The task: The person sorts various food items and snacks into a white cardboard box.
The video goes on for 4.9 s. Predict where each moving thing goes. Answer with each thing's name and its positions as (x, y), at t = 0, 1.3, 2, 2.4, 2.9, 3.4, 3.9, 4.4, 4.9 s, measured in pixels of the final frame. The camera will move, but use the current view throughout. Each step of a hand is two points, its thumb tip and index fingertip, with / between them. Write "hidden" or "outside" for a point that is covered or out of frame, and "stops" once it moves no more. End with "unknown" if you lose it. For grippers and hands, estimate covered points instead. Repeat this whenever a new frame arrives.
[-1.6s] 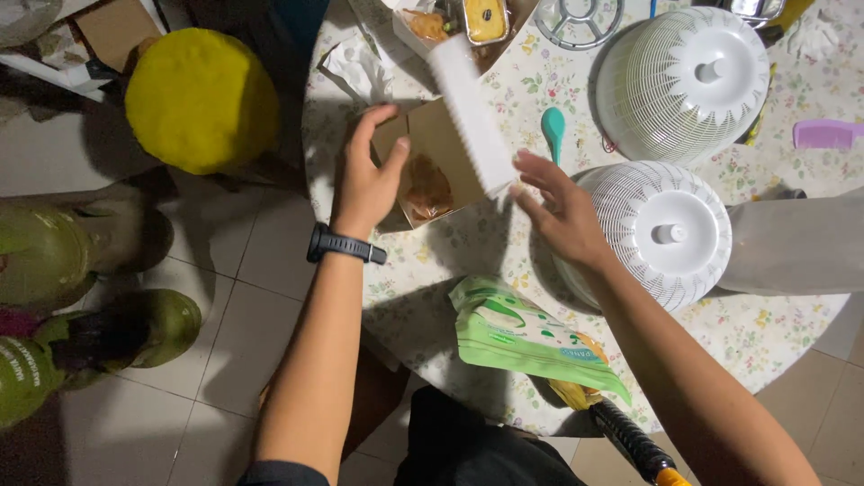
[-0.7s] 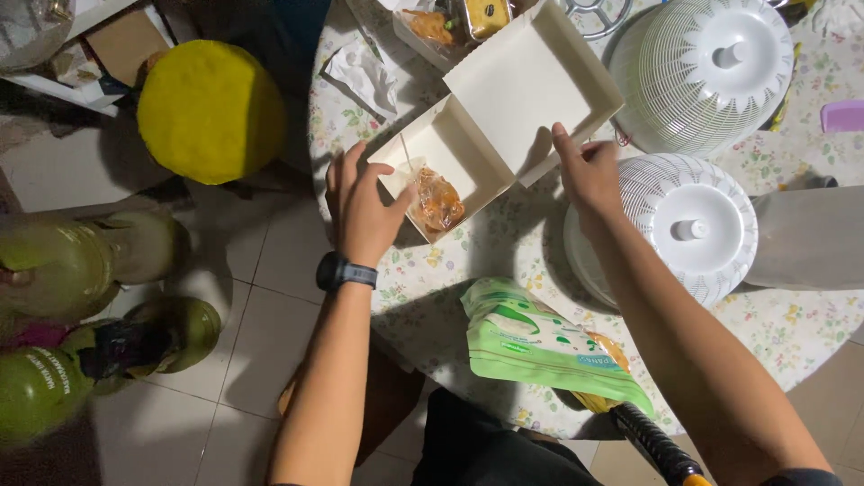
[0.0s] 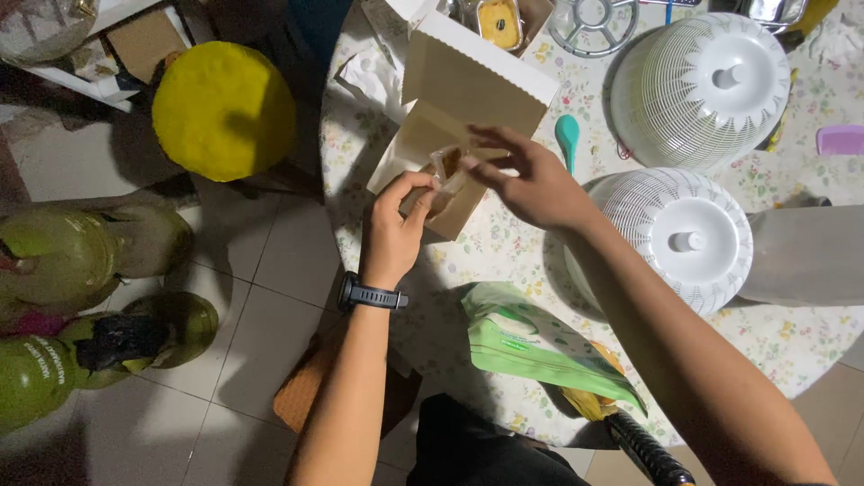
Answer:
clear plastic bag of fried snacks: (443, 175) (465, 196) (452, 195) (454, 195) (448, 197) (444, 198) (452, 195) stops
wooden skewer: hidden (496, 178) (514, 165) (517, 166) (483, 155) (495, 155) (491, 150) (486, 160) (506, 157)
left hand: (432, 192)/(432, 186) (451, 220)/(446, 214) (447, 204)/(432, 155) (447, 200)/(440, 163) (444, 207)/(437, 175) (437, 215)/(433, 182) (460, 206)/(438, 189) (454, 207)/(439, 184) (462, 208)/(437, 188)
right hand: (469, 165)/(470, 128) (527, 156)/(524, 151) (560, 137)/(554, 142) (553, 146)/(556, 148) (515, 153)/(515, 139) (525, 129)/(534, 125) (525, 126)/(532, 121) (516, 143)/(513, 130) (536, 132)/(541, 131)

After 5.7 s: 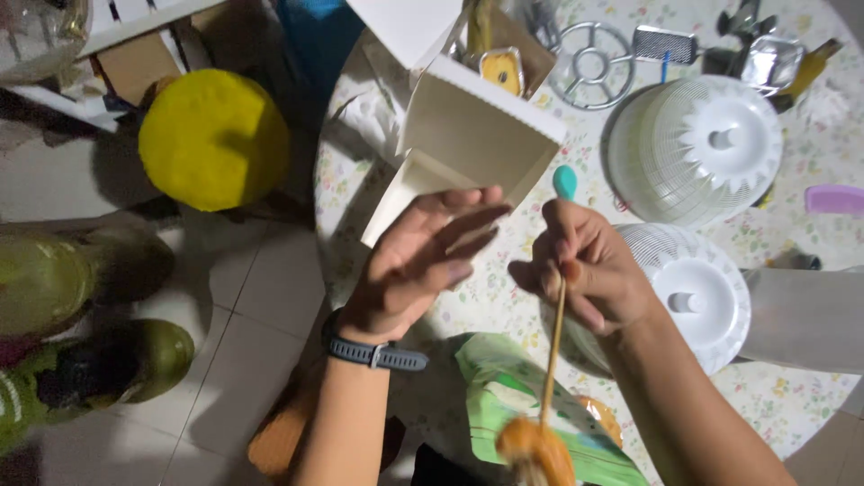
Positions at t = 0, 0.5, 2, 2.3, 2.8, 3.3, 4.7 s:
wooden skewer: (553, 351) outside outside outside outside outside (36, 455)
left hand: (461, 272)/(476, 198) (469, 325)/(531, 187) outside/(732, 414) outside outside outside outside
right hand: (570, 267)/(572, 255) (748, 479)/(711, 420) (824, 444)/(817, 414) outside outside outside (10, 397)/(25, 372)

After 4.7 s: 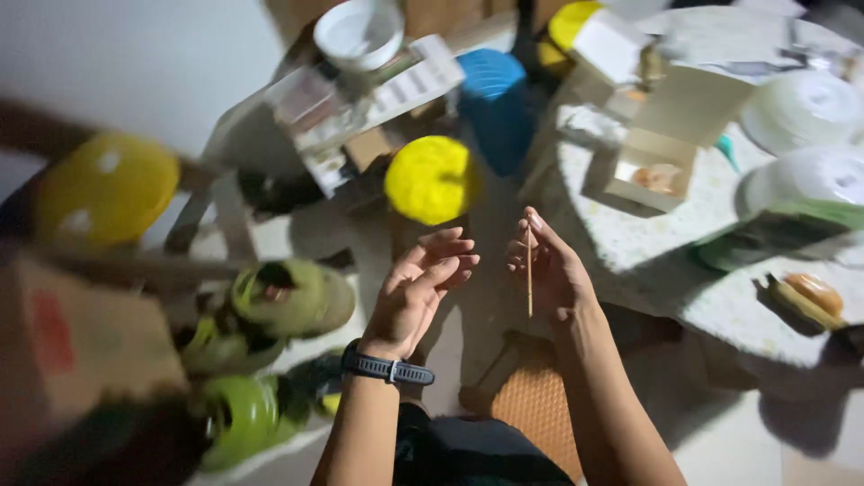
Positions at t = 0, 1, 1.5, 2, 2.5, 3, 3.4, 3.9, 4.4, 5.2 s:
clear plastic bag of fried snacks: (656, 177) (656, 177) (656, 177) (656, 177) (573, 176) (578, 171) (577, 170) (574, 177) (573, 180) (581, 151)
wooden skewer: (529, 270) (602, 188) (628, 160) (634, 161) (610, 131) (617, 123) (620, 116) (617, 120) (608, 130) (609, 167)
left hand: (451, 262)/(459, 234) (586, 124)/(594, 120) (604, 106)/(612, 104) (621, 96)/(628, 97) (584, 154)/(575, 155) (581, 150)/(578, 141) (583, 148)/(579, 143) (583, 160)/(583, 151) (579, 158)/(578, 153) (588, 118)/(586, 114)
right hand: (536, 217)/(528, 212) (642, 156)/(638, 155) (644, 140)/(639, 144) (650, 141)/(644, 147) (636, 134)/(638, 134) (650, 125)/(670, 129) (628, 121)/(647, 109) (620, 125)/(635, 114) (616, 130)/(630, 122) (638, 165)/(642, 171)

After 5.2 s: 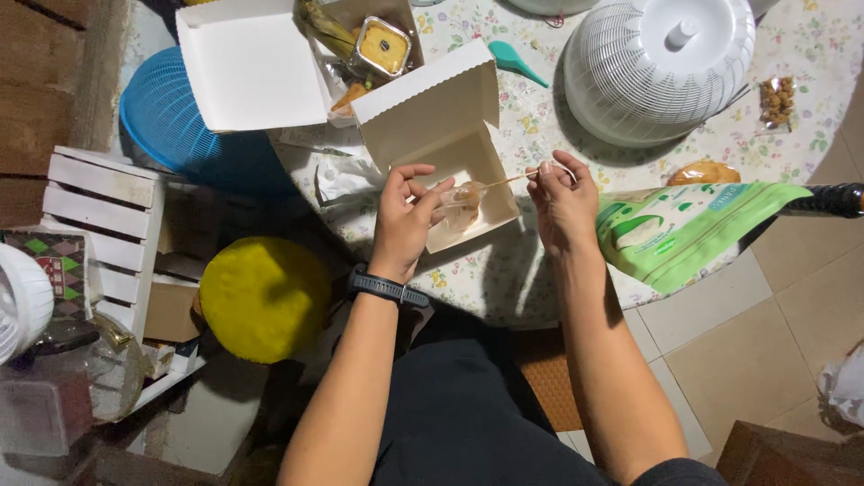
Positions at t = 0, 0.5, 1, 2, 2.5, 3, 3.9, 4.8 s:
clear plastic bag of fried snacks: (459, 207) (459, 201) (464, 187) (481, 135) (497, 164) (505, 179) (492, 182) (537, 211)
wooden skewer: (508, 180) (501, 183) (514, 170) (543, 158) (578, 157) (558, 178) (534, 203) (572, 221)
round orange fried snack: (468, 197) (468, 195) (484, 183) (512, 207) hidden hidden hidden hidden
left hand: (439, 192)/(430, 172) (470, 226)/(447, 168) (464, 202)/(453, 153) (472, 153)/(445, 75) (492, 162)/(462, 103) (501, 168)/(473, 118) (477, 192)/(466, 156) (517, 236)/(519, 190)
right hand: (546, 165)/(556, 154) (532, 171)/(529, 168) (542, 159)/(535, 157) (560, 129)/(559, 120) (585, 116)/(579, 123) unknown

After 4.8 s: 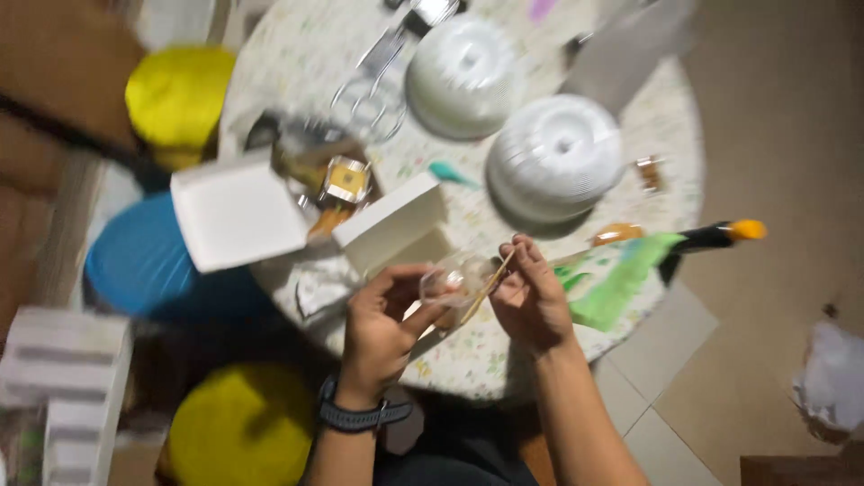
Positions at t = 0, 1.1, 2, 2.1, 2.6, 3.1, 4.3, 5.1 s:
clear plastic bag of fried snacks: (456, 283) outside outside outside outside outside (466, 283) (421, 286)
wooden skewer: (489, 285) outside outside outside outside outside (490, 266) hidden
left hand: (446, 306)/(437, 272) outside outside outside outside outside (437, 322)/(434, 306) (400, 299)/(393, 283)
right hand: (525, 253)/(521, 242) outside outside outside outside outside (467, 306)/(462, 292) (424, 297)/(431, 292)

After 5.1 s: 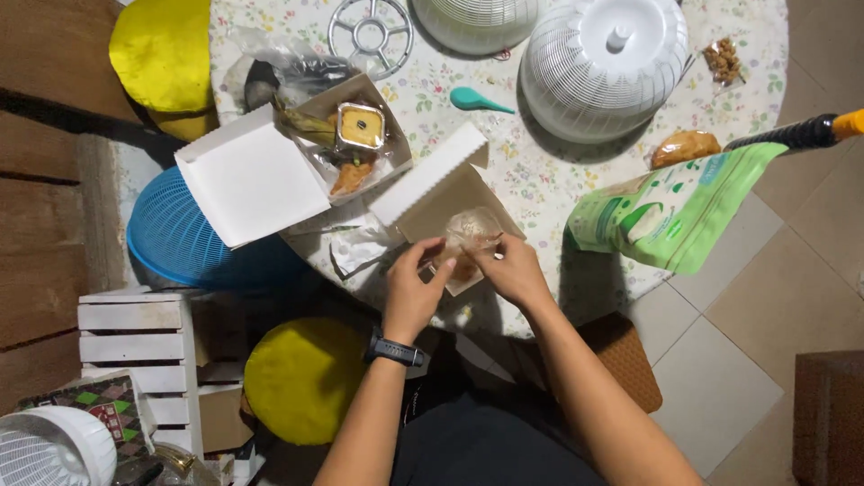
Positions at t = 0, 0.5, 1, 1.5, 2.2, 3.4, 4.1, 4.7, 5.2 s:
white cardboard box with scalloped lid: (445, 209) (445, 209) (471, 229) (461, 230) (456, 248) stops
white cardboard box of assorted pastries: (297, 159) (297, 159) (297, 159) (297, 159) (292, 147) (343, 133) stops
yellow cake in square foil cup: (360, 126) (360, 126) (360, 126) (360, 126) (360, 126) (370, 73) (548, 131) (545, 140) (532, 158)
banana-leaf wrapped snack: (305, 124) (305, 124) (305, 124) (305, 124) (305, 124) (348, 87) (520, 114) (530, 117) (516, 119)
wrapped fried pastry with green chili: (351, 177) (351, 177) (351, 177) (351, 177) (351, 177) (351, 177) (351, 177) (351, 177) (398, 129)
left hand: (450, 260)/(440, 241) (405, 238)/(363, 225) (404, 271)/(411, 234) (445, 282)/(439, 272) (315, 175)/(296, 159) (363, 89)/(342, 109) (529, 126)/(508, 107) (524, 127)/(524, 110) (399, 128)/(386, 98)
right hand: (472, 250)/(478, 242) (498, 244)/(509, 222) (544, 205)/(538, 173) (508, 256)/(529, 227) (394, 137)/(387, 96) (386, 138)/(396, 73) (530, 171)/(564, 122) (533, 172)/(562, 127) (435, 104)/(454, 87)

